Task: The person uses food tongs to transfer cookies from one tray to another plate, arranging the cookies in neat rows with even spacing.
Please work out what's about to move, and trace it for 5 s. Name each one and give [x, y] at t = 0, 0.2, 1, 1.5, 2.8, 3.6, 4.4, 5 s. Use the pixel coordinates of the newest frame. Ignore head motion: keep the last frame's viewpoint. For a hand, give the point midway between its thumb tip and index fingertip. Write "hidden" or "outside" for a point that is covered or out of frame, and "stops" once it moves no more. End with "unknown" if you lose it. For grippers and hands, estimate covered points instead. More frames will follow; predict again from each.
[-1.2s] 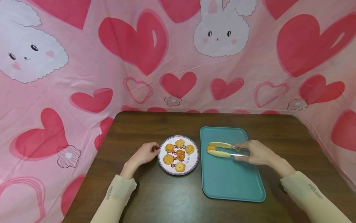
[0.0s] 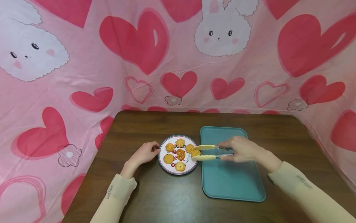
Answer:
metal food tongs with yellow tips: [216, 152] [214, 154] [211, 156] [211, 156] [211, 156] [226, 139] [267, 135] [272, 145]
round golden swirl cookie: [196, 154] [193, 155] [192, 159] stops
right hand: [220, 155] [218, 156] [213, 159] [214, 158] [214, 159] [227, 143] [267, 136] [277, 147]

